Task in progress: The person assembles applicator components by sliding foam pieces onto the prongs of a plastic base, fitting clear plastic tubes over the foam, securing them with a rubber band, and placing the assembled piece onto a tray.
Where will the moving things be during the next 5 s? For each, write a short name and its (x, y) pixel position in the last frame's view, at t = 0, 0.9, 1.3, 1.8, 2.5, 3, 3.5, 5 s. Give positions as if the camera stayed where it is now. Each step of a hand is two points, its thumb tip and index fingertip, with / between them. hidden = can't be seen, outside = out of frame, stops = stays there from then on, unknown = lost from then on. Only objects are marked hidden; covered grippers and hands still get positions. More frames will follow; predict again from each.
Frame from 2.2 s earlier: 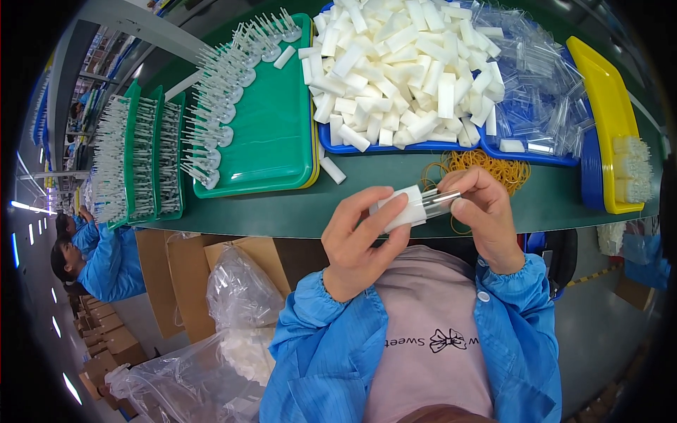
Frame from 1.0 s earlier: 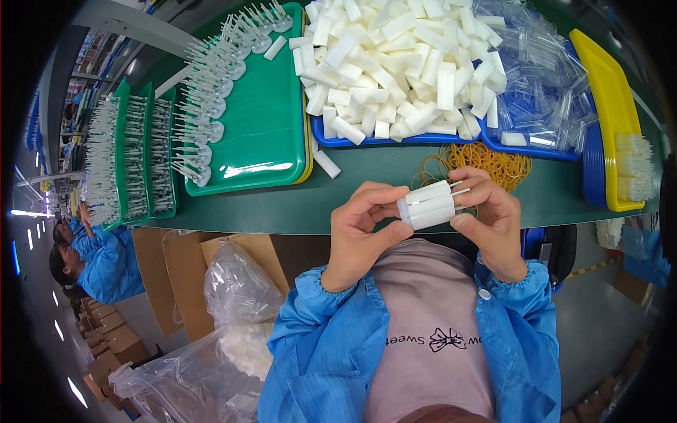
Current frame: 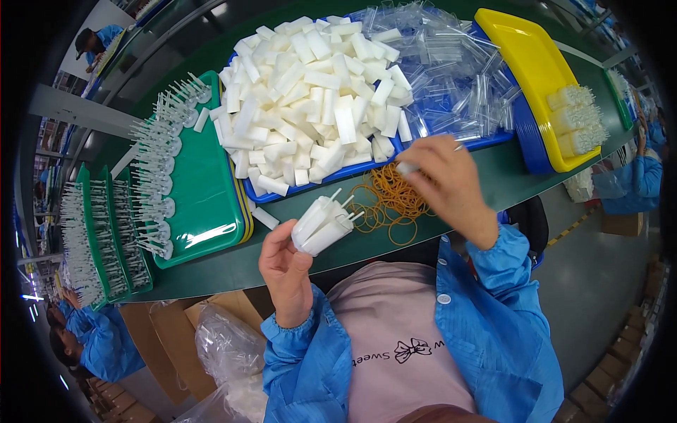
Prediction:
pronged plastic base with foam pieces: (320, 225) (330, 224) (347, 232) (356, 243) (354, 238) (356, 238) (363, 238) (362, 234)
white foam piece: (407, 168) (376, 188) stops
clear plastic tube: hidden (427, 150) (387, 193) (386, 206) (389, 215) (385, 229) (391, 230) (393, 224)
left hand: (307, 256)/(291, 222) (324, 257)/(288, 213) (347, 265)/(316, 224) (353, 277)/(336, 237) (351, 273)/(342, 240) (351, 272)/(354, 248) (355, 272)/(366, 253) (354, 267)/(356, 245)
right hand: (411, 175)/(406, 157) (438, 155)/(438, 130) (392, 197)/(389, 160) (390, 222)/(389, 178) (407, 212)/(398, 189) (407, 223)/(402, 204) (409, 223)/(405, 210) (415, 220)/(412, 204)

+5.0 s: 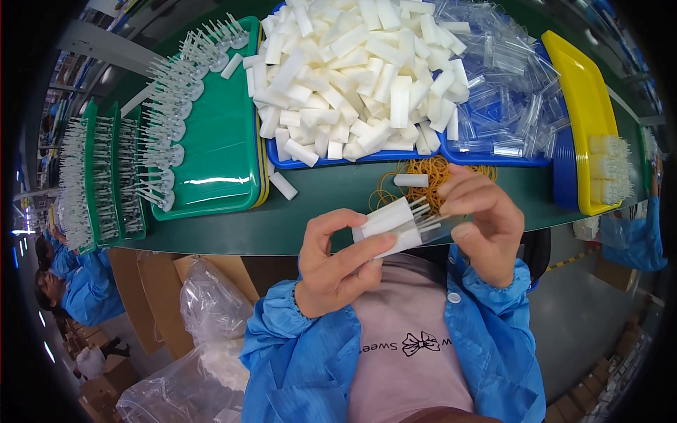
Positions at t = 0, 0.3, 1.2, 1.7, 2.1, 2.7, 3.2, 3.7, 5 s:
pronged plastic base with foam pieces: (390, 227) (391, 221) (406, 224) (389, 200) (385, 204) (380, 212) (393, 219) (403, 227) (399, 246)
clear plastic tube: (429, 227) (439, 220) (414, 238) (391, 206) (383, 207) (375, 213) (403, 232) (412, 243) hidden
clear plastic tube: hidden hidden hidden hidden hidden (480, 137) (489, 184) (461, 204) (444, 236)
left hand: (372, 260)/(383, 239) (371, 256)/(355, 198) (389, 257)/(376, 211) (351, 220)/(363, 186) (348, 223)/(363, 192) (342, 224)/(360, 192) (372, 252)/(355, 199) (384, 262)/(375, 211) (396, 273)/(395, 244)
right hand: (454, 229)/(454, 211) (461, 229)/(458, 198) (431, 243)/(442, 228) (478, 124)/(476, 94) (470, 127)/(471, 109) (490, 146)/(484, 122) (488, 199)/(500, 138) (458, 220)/(469, 158) (459, 243)/(461, 218)

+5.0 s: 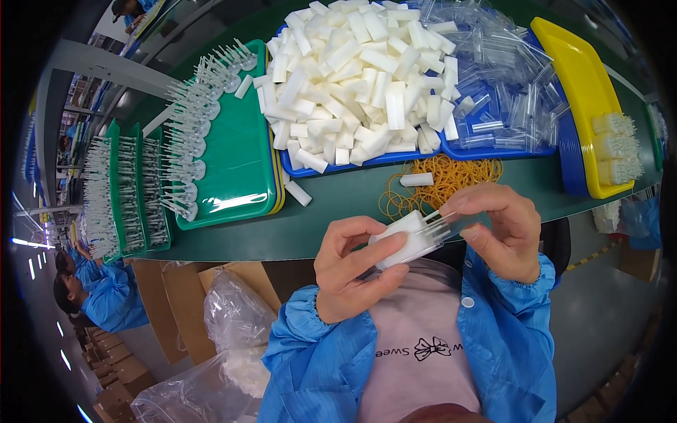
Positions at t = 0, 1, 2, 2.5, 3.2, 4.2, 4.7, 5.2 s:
pronged plastic base with foam pieces: (404, 239) (378, 231) (379, 217) (384, 221) (378, 227) (392, 230) (402, 217) (397, 201)
clear plastic tube: (444, 225) (428, 220) (431, 226) (440, 248) (427, 253) (404, 245) (410, 232) (397, 210)
left hand: (403, 267)/(398, 237) (382, 253)/(371, 229) (369, 251)/(349, 200) (367, 254)/(355, 203) (359, 258)/(346, 208) (372, 262)/(361, 217) (389, 251)/(377, 211) (359, 216)/(379, 198)
right hand: (460, 232)/(458, 206) (450, 247)/(447, 181) (451, 239)/(455, 221) (455, 264)/(466, 264) (441, 271)/(448, 270) (440, 250)/(441, 241) (434, 234)/(432, 221) (488, 112)/(479, 93)

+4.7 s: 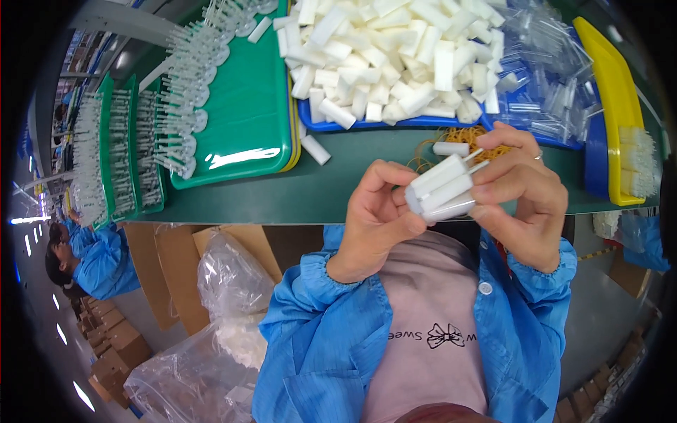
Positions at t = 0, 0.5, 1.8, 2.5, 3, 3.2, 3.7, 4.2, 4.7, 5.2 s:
pronged plastic base with foam pieces: (440, 189) (429, 171) (440, 190) (451, 202) (456, 210) (458, 206) (449, 197) (445, 200) (444, 181) (433, 191)
clear plastic tube: (450, 208) (429, 181) hidden hidden hidden hidden hidden hidden hidden hidden
clear plastic tube: hidden hidden (523, 154) (507, 174) (506, 186) (509, 185) (502, 185) (499, 181) (505, 181) (496, 213)
left hand: (423, 227)/(411, 180) (389, 183)/(408, 165) (428, 233)/(405, 186) (438, 243)/(439, 193) (440, 246)/(454, 211) (440, 243)/(456, 207) (435, 231)/(457, 199) (435, 234)/(423, 183) (434, 223)/(412, 167) (417, 228)/(399, 171)
right hand: (476, 213)/(478, 200) (522, 93)/(517, 73) (532, 166)/(541, 130) (508, 188)/(521, 147) (511, 199)/(524, 159) (517, 197)/(526, 157) (509, 194)/(519, 161) (508, 191)/(514, 161) (506, 195)/(520, 168) (502, 228)/(520, 219)

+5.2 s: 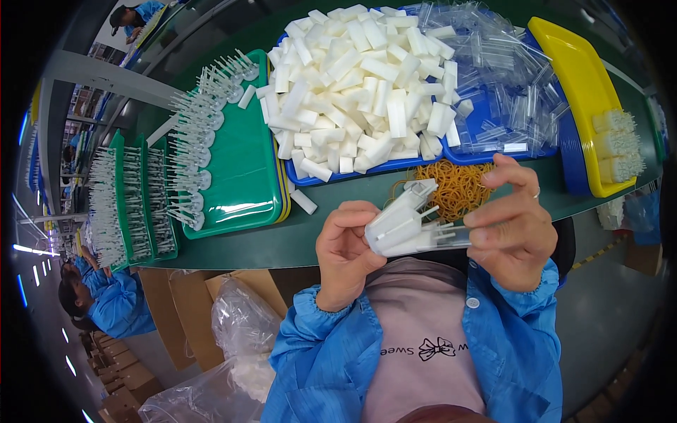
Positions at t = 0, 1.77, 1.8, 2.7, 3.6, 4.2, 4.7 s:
pronged plastic base with foam pieces: (400, 226) (403, 242) (401, 240) (393, 214) (407, 225) (422, 233) (426, 238)
clear plastic tube: (452, 238) (411, 255) (408, 254) (400, 227) hidden hidden hidden
clear plastic tube: hidden hidden hidden hidden (459, 203) (471, 212) (473, 219)
left hand: (388, 259)/(369, 213) (392, 278)/(368, 237) (390, 275)/(366, 235) (364, 239)/(360, 211) (401, 265)/(372, 233) (410, 272)/(410, 233) (411, 272)/(426, 239)
right hand: (461, 249)/(473, 239) (430, 265)/(434, 251) (429, 263)/(431, 248) (484, 98)/(482, 71) (458, 216)/(471, 171) (470, 230)/(483, 180) (469, 240)/(483, 189)

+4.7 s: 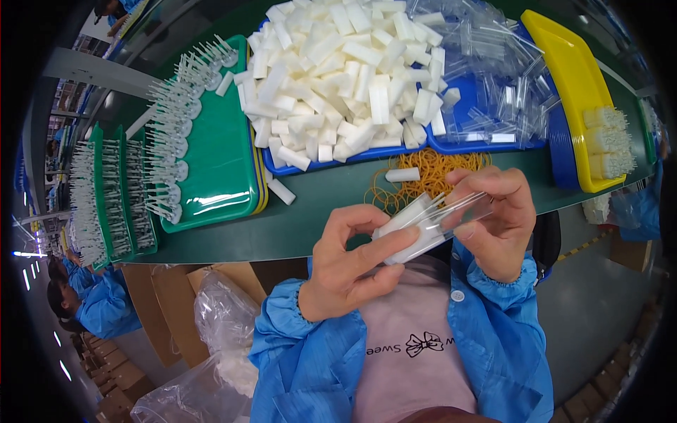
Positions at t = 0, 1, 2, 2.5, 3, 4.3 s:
pronged plastic base with foam pieces: (409, 231) (408, 247) (400, 238) (409, 235) (391, 224) (355, 228)
clear plastic tube: (460, 211) (460, 258) (446, 233) (416, 190) (396, 220) hidden
left hand: (395, 265)/(410, 232) (394, 281)/(407, 254) (395, 270)/(379, 206) (396, 237)/(417, 208) (393, 236)/(410, 204) (352, 209)/(382, 178)
right hand: (455, 233)/(471, 181) (446, 276)/(479, 248) (449, 247)/(462, 204) (429, 210)/(413, 149) (396, 264)/(370, 161) (395, 238)/(367, 185)

